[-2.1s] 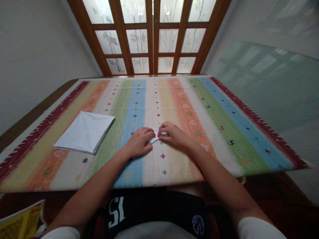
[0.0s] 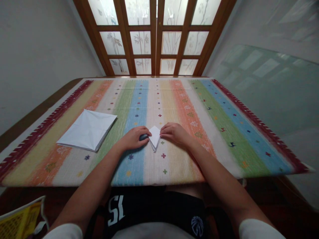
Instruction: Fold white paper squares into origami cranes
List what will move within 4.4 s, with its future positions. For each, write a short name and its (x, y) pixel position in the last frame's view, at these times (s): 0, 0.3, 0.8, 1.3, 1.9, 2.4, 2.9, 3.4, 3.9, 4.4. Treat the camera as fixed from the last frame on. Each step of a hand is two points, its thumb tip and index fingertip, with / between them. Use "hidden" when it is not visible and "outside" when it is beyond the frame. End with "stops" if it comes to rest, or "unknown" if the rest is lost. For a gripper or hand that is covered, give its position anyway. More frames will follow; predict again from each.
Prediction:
folded white origami paper: (155, 137) (155, 136) (154, 134) (155, 134) (156, 136) (152, 126) (153, 126) (154, 129) (155, 131) (156, 131)
left hand: (148, 140)/(152, 138) (149, 133)/(151, 132) (149, 131)/(149, 131) (150, 132)/(151, 132) (158, 132)/(156, 132) (150, 127)/(146, 115) (147, 131)/(153, 124) (150, 126)/(152, 129) (152, 129)/(152, 128) (154, 137)/(155, 136)
right hand: (159, 136)/(159, 138) (160, 131)/(160, 133) (157, 131)/(159, 131) (157, 131)/(156, 126) (157, 133)/(153, 126) (158, 135)/(156, 129) (160, 131)/(158, 128) (161, 123)/(160, 125) (158, 128)/(161, 123) (162, 137)/(157, 137)

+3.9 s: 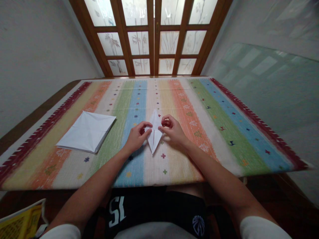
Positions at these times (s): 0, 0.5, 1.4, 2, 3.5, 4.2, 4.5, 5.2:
left hand: (151, 130)/(152, 128) (154, 138)/(155, 136) (152, 141)/(152, 141) (148, 136)/(151, 138) (146, 137)/(149, 138) (144, 137)/(147, 139) (143, 139)/(147, 140) (143, 139)/(150, 140)
right hand: (158, 128)/(161, 123) (162, 137)/(157, 137) (158, 137)/(157, 137) (157, 133)/(152, 132) (158, 134)/(154, 136) (157, 134)/(156, 132) (157, 135)/(156, 134) (159, 137)/(158, 134)

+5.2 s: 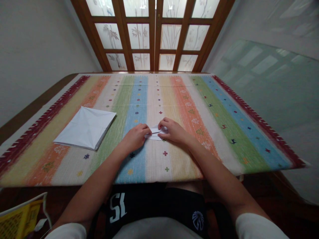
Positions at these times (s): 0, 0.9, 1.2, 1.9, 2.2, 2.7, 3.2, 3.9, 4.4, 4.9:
left hand: (144, 136)/(150, 137) (154, 135)/(153, 128) (152, 133)/(154, 132) (153, 133)/(153, 133) (150, 137)/(152, 138) (152, 139)/(153, 141) (151, 135)/(153, 136) (150, 135)/(152, 136) (150, 135)/(154, 137) (154, 137)/(156, 138)
right hand: (159, 134)/(159, 131) (162, 134)/(164, 129) (161, 136)/(158, 129) (161, 131)/(162, 133) (159, 139)/(160, 138) (158, 138)/(160, 139) (160, 133)/(157, 132) stops

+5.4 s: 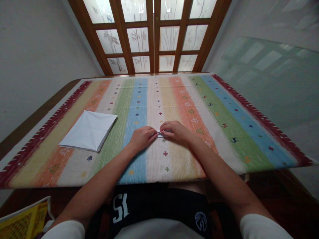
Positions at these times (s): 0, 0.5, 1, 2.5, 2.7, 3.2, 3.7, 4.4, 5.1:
folded white origami paper: (159, 134) (160, 134) (160, 133) (159, 123) (158, 123) (154, 125) (151, 124) stops
left hand: (158, 135)/(157, 135) (156, 132)/(158, 133) (157, 134)/(160, 129) (157, 130)/(157, 125) (159, 130)/(159, 126) (159, 130)/(156, 124) (158, 130)/(154, 123) (157, 129)/(150, 123) (156, 130)/(143, 121)
right hand: (161, 133)/(160, 136) (161, 130)/(159, 132) (163, 134)/(160, 132) (157, 131)/(159, 123) (156, 131)/(160, 126) (154, 130)/(156, 127) (153, 130)/(152, 126) (153, 129)/(154, 126) (152, 133)/(154, 131)

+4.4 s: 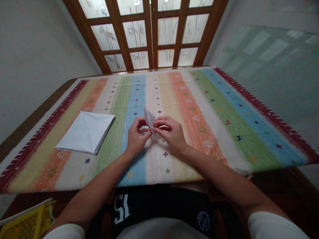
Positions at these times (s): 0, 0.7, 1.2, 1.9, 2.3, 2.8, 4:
folded white origami paper: (151, 123) (149, 124) (153, 124) (154, 125) (155, 127) (156, 127) (154, 122)
left hand: (156, 128)/(149, 122) (155, 129)/(141, 120) (152, 125)/(149, 122) (154, 132)/(152, 126) (155, 134)/(153, 128) (155, 128)/(152, 129) (153, 126)/(151, 120)
right hand: (152, 129)/(153, 126) (151, 133)/(153, 131) (156, 125)/(158, 120) (160, 132)/(155, 125) (159, 128)/(159, 129) (155, 127)/(159, 122) (155, 130)/(155, 127)

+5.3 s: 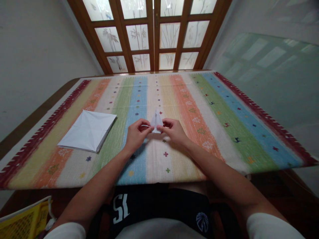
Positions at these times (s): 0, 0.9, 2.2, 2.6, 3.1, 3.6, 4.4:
folded white origami paper: (157, 123) (155, 121) (153, 123) (151, 125) (156, 124) (156, 129) (157, 131)
left hand: (155, 127)/(149, 127) (153, 126)/(154, 125) (158, 131)/(148, 120) (157, 131)/(152, 128) (156, 129)/(151, 127) (158, 134)/(153, 121) (159, 135)/(159, 130)
right hand: (155, 127)/(157, 127) (158, 125)/(156, 122) (156, 129)/(159, 119) (153, 130)/(155, 127) (156, 126)/(155, 126) (158, 127)/(157, 120) (159, 126)/(161, 128)

